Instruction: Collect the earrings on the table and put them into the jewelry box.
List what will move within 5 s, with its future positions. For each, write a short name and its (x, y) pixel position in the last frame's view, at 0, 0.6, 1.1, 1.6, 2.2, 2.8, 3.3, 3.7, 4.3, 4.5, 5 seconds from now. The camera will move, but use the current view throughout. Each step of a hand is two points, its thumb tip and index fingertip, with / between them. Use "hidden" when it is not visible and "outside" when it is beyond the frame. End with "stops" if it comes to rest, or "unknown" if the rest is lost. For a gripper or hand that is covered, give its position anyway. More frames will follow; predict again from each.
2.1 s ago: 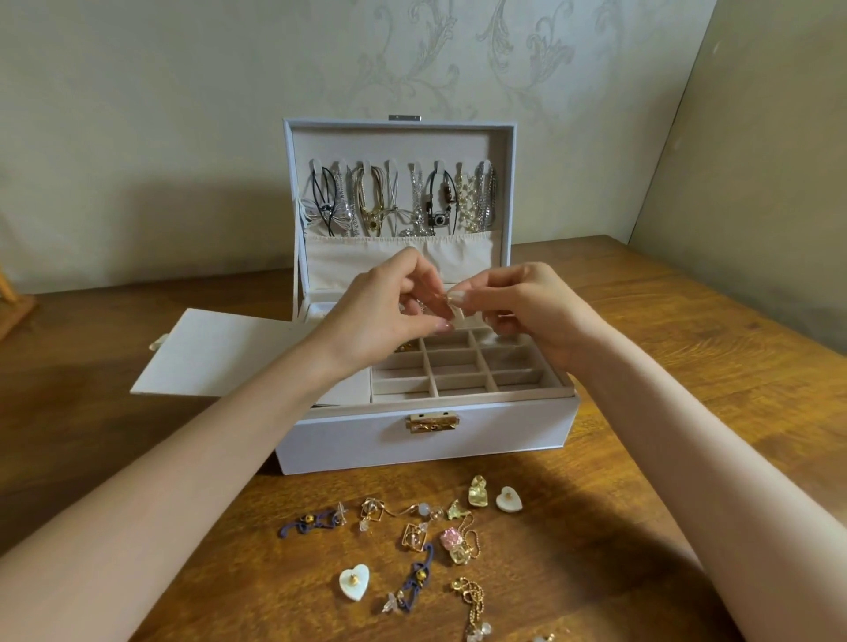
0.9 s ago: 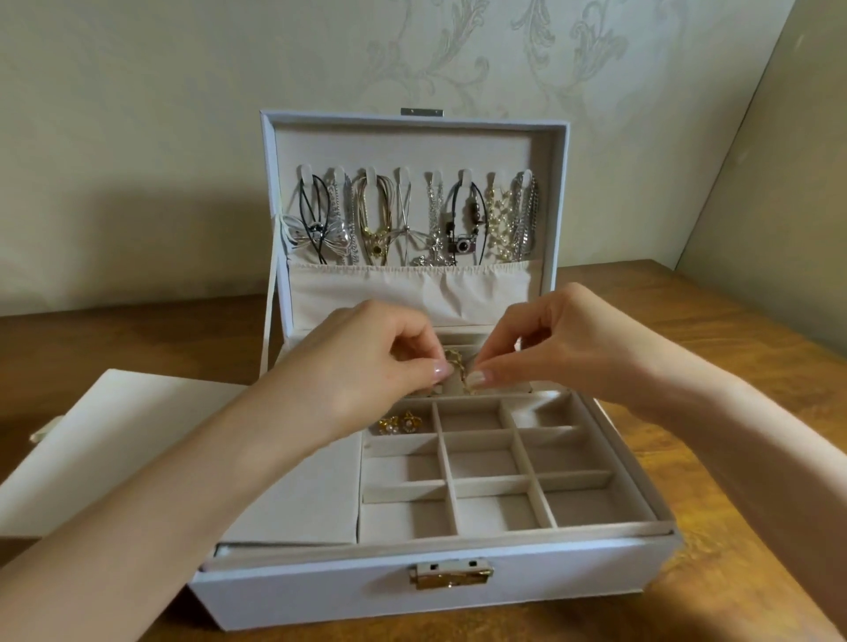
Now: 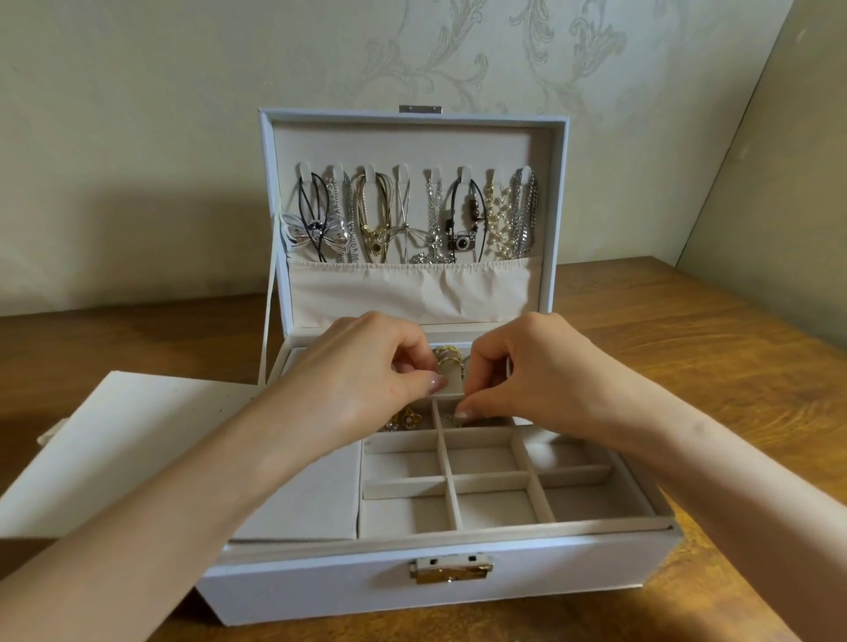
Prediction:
curved wire earring with pale bead: outside outside outside outside (426, 451) (406, 460) (390, 468) stops
gold square earring: outside outside outside outside outside outside outside outside outside (486, 636) (489, 436)
left hand: (449, 374)/(444, 379) (439, 401)/(437, 399) outside/(391, 621) (379, 550)/(389, 530) (416, 459)/(419, 446) (422, 443)/(426, 445) (395, 462)/(394, 445) (355, 620)/(368, 547) outside outside outside
right hand: (447, 411)/(468, 405) (473, 384)/(483, 387) outside outside (443, 470)/(455, 479) (462, 445)/(468, 452) (470, 460)/(465, 458) outside outside outside/(497, 627) (496, 433)/(501, 437)

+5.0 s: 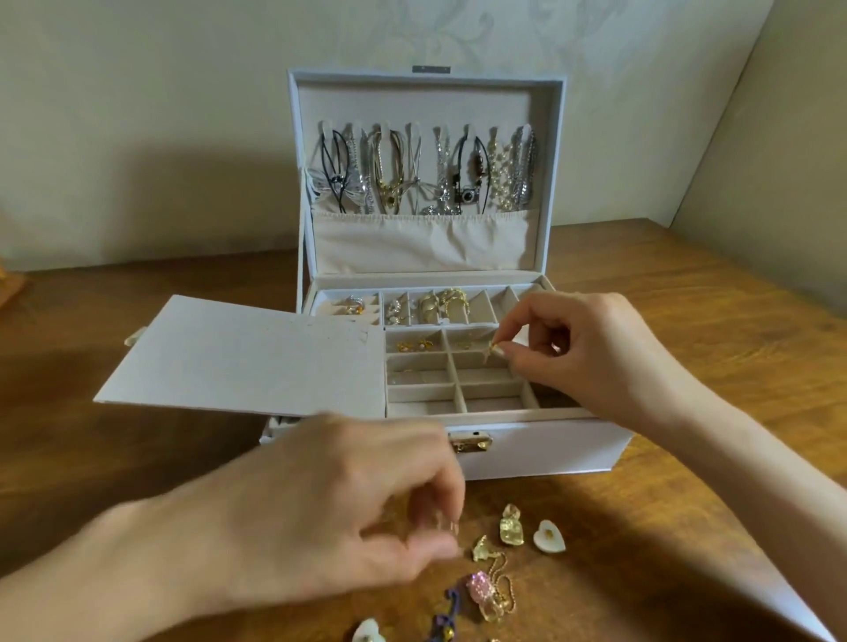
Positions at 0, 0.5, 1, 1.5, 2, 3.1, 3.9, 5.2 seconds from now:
gold square earring: (490, 351) (483, 361) (476, 370) stops
gold square earring: (447, 526) (476, 371) stops
small gold earring: (483, 549) (483, 549) (483, 549) (483, 549) (485, 552) (487, 337) stops
left hand: (459, 559)/(455, 531) (488, 363)/(485, 354) (482, 341)/(470, 346) (433, 422)/(425, 427) (457, 454)/(436, 462) (503, 332)/(502, 332) (483, 285)/(473, 283) (520, 610)/(508, 571)
right hand: (496, 350)/(500, 351) (512, 326)/(512, 329) (533, 368)/(533, 366) (492, 551)/(480, 519) (467, 538)/(464, 539) (585, 277)/(587, 284) (595, 268)/(596, 274) (503, 543)/(482, 488)

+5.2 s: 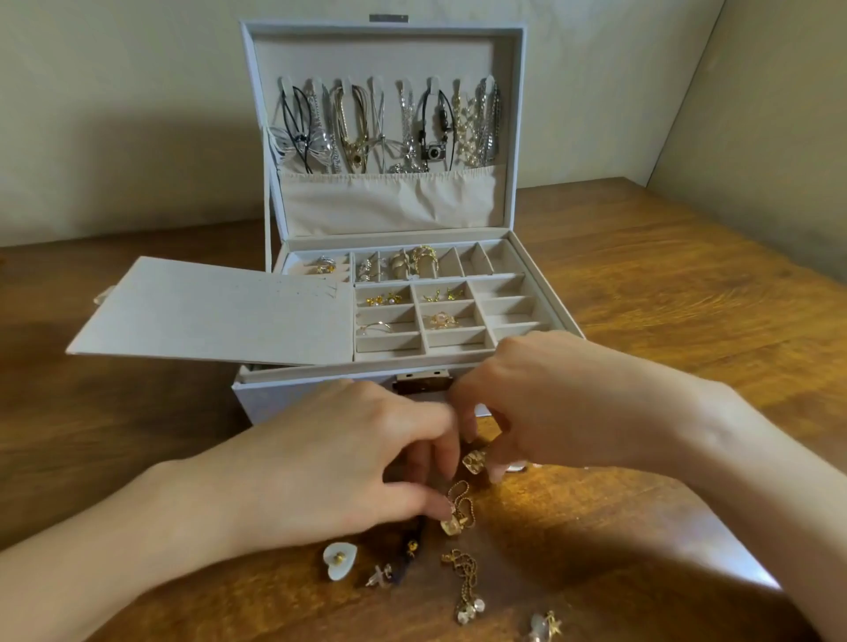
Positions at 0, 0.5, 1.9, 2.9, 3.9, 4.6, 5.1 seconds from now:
chunky gold earring: (475, 461) (509, 420) hidden (505, 291) stops
pink and gold earring: (447, 518) (461, 499) hidden (512, 287) (520, 275) (514, 285) (501, 291)
left hand: (473, 520)/(462, 488) (488, 519)/(474, 479) (488, 276)/(499, 265) (482, 253)/(476, 258) (486, 272)/(490, 280) (488, 291)/(491, 294) (486, 265)/(486, 268)
right hand: (465, 472)/(447, 426) (502, 430)/(506, 402) (517, 276)/(514, 246) (513, 281)/(504, 253) (521, 272)/(509, 246) (511, 284)/(512, 248) (522, 274)/(505, 246)

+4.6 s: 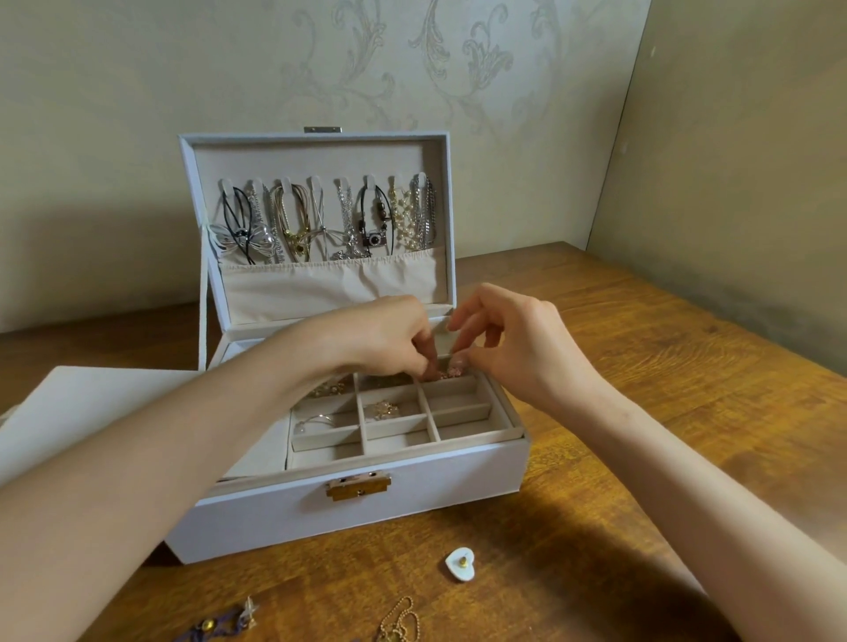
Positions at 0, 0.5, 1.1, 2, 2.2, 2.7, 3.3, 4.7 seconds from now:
pink and gold earring: (455, 367) (444, 372) (434, 375) stops
blue cord earring: (213, 625) (213, 625) (213, 625) (213, 624) (213, 624) (286, 466) (301, 407) hidden
blue cord earring: outside outside outside outside outside (374, 417) (349, 432) hidden
left hand: (433, 372)/(436, 374) (429, 346)/(428, 350) (388, 410)/(388, 378) outside/(237, 627) (275, 621)/(253, 605) (286, 450)/(287, 426) (294, 393)/(292, 374) unknown
right hand: (454, 364)/(451, 330) (464, 353)/(445, 328) (439, 343)/(432, 335) outside outside (350, 408)/(361, 412) (319, 417)/(325, 415) unknown

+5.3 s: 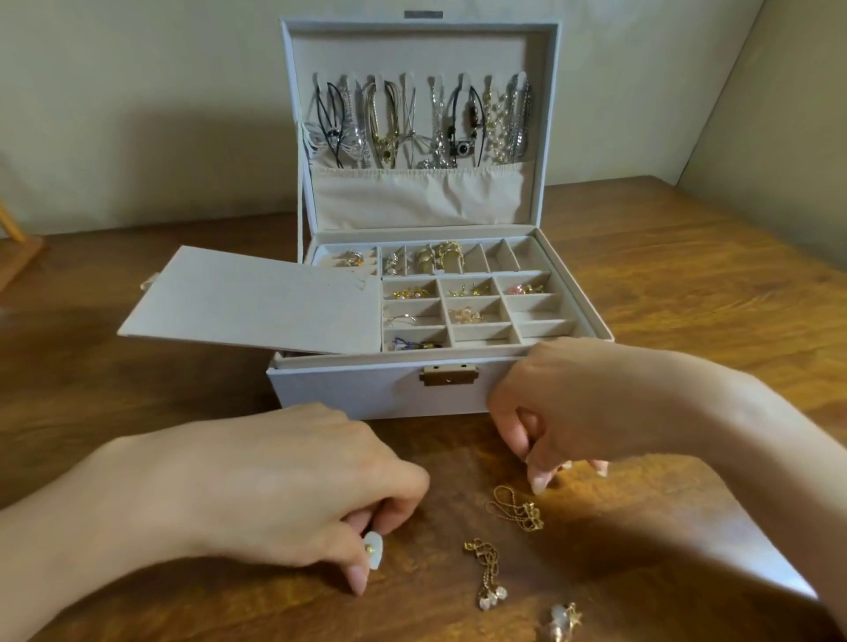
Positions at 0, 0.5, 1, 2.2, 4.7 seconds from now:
white heart earring: (414, 442) (457, 357) (482, 291) hidden (473, 340)
white heart earring: (536, 417) (540, 386) (531, 287) hidden (500, 336)

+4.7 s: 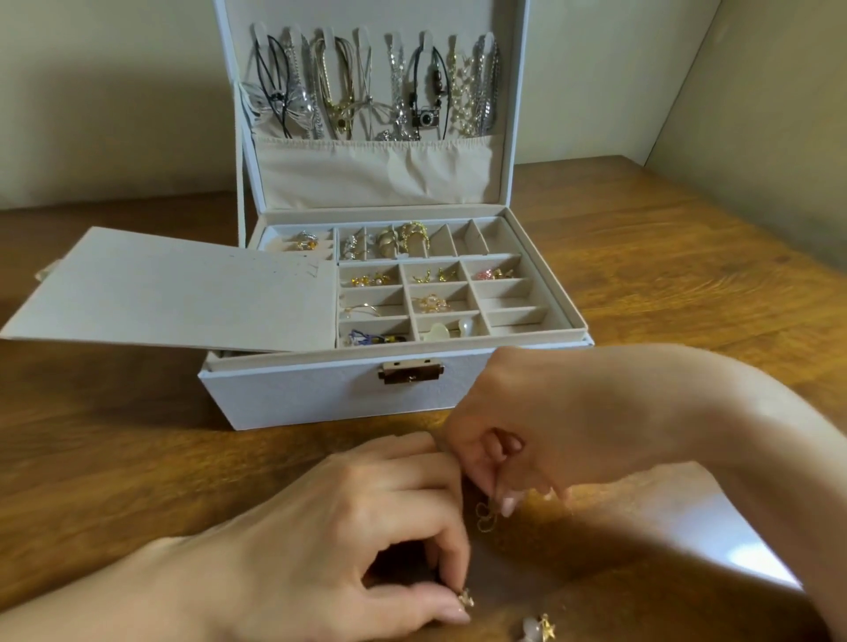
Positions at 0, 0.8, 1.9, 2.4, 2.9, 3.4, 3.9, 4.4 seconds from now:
gold looped chain earring: (487, 512) (547, 232) (534, 265) (526, 292) (510, 302) stops
gold chain earring with clear beads: (464, 598) (512, 216) (506, 275) (501, 288) (497, 302) stops
gold star earring with pale bead: (537, 629) (537, 629) (537, 629) (537, 629) (537, 629) outside (471, 425) (433, 264)
left hand: (494, 601)/(476, 589) (527, 224)/(518, 217) (510, 270)/(511, 265) (544, 262)/(538, 270) (516, 617)/(531, 583) outside/(535, 634) (522, 314)/(494, 289) (426, 257)/(429, 237)
right hand: (492, 495)/(489, 487) (556, 231)/(568, 207) (530, 266)/(541, 244) (523, 291)/(534, 262) (518, 256)/(518, 253) (511, 261)/(509, 255) (478, 261)/(475, 260) (454, 280)/(453, 270)

